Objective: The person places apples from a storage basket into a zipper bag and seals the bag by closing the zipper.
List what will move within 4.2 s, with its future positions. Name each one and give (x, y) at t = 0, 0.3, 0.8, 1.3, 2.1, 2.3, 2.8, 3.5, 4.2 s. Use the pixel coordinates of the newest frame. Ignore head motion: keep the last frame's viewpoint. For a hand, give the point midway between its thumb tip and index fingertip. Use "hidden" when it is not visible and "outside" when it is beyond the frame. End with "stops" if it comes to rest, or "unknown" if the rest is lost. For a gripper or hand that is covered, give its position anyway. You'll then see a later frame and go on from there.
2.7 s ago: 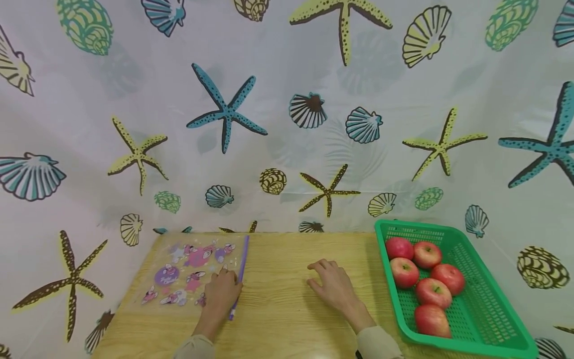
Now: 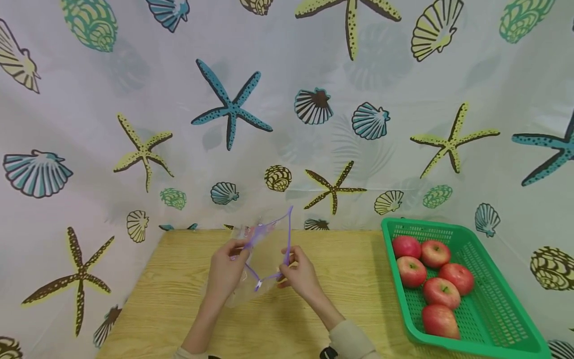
clear printed bag with purple zipper: (257, 258) (254, 260) (250, 271) (246, 273) (248, 275) stops
right hand: (283, 255) (287, 262) (286, 262) (290, 258) (325, 261) (333, 262) (353, 267) (384, 276) (406, 289)

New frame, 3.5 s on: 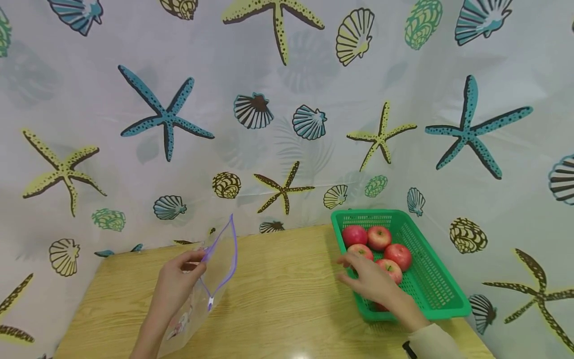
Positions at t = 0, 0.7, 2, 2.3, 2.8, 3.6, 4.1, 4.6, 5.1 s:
clear printed bag with purple zipper: (204, 290) (203, 290) (203, 292) (203, 292) (204, 291) (206, 290) (210, 292) (214, 292) (219, 292)
red apple: (384, 302) (384, 302) (386, 299) (386, 298) (386, 298) (380, 281) (363, 262) (329, 248) (294, 243)
left hand: (213, 254) (213, 255) (214, 258) (215, 257) (215, 257) (218, 258) (223, 260) (227, 260) (232, 261)
right hand: (336, 266) (356, 274) (370, 296) (375, 298) (374, 298) (371, 280) (354, 263) (323, 251) (290, 248)

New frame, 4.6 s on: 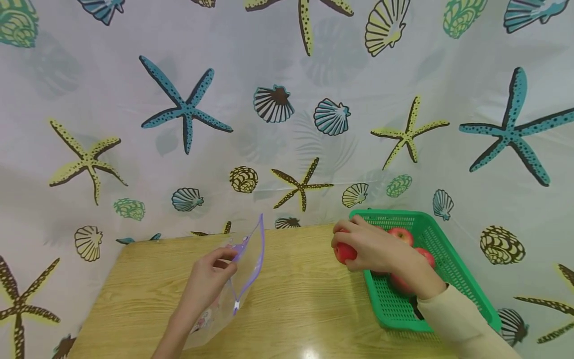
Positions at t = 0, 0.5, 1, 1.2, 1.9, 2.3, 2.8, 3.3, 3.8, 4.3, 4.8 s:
clear printed bag with purple zipper: (229, 286) (233, 286) (236, 289) (236, 292) (236, 303) (254, 293) (242, 282) (236, 283) stops
red apple: (348, 250) (312, 244) (282, 247) (275, 249) (266, 256) (254, 304) (242, 293) (236, 297) stops
left hand: (242, 255) (247, 256) (252, 254) (253, 253) (252, 250) (245, 239) (230, 234) (226, 234) (228, 236) stops
right hand: (340, 252) (306, 247) (279, 249) (271, 251) (263, 253) (265, 233) (305, 228) (336, 232) (349, 236) (359, 240) (371, 247)

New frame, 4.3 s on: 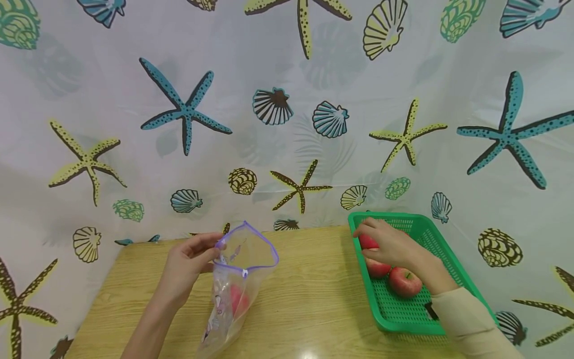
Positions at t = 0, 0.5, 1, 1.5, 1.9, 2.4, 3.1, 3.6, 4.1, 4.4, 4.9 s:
right hand: (357, 242) (369, 249) (380, 260) (387, 266) (390, 270) (391, 274) (393, 276) (392, 278) (394, 279) (394, 275) (390, 268)

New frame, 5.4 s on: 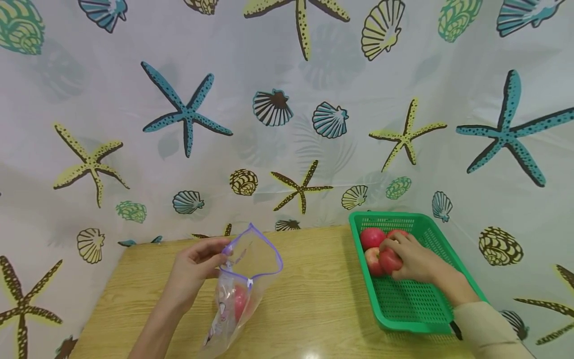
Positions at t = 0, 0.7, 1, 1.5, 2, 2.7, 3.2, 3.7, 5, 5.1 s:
clear printed bag with purple zipper: (241, 289) (244, 289) (244, 290) (244, 289) (245, 290) (246, 291) (244, 292) (240, 297) (244, 302) (244, 301)
red apple: (393, 261) (371, 251) (357, 248) (335, 249) (320, 246) (285, 244) (268, 252) (259, 258) (244, 322) (245, 321)
right hand: (385, 259) (363, 249) (352, 247) (331, 249) (317, 246) (284, 245) (266, 252) (258, 259) (279, 245) (286, 244)

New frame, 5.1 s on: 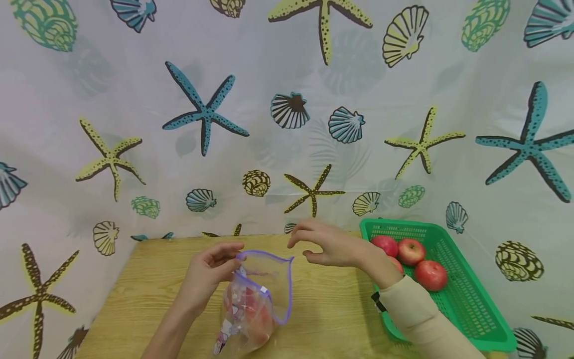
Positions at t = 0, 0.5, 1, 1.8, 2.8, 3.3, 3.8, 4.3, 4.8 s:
right hand: (298, 247) (320, 249) (339, 248) (361, 247) (370, 249) (376, 254) (378, 258) (378, 268) (378, 267)

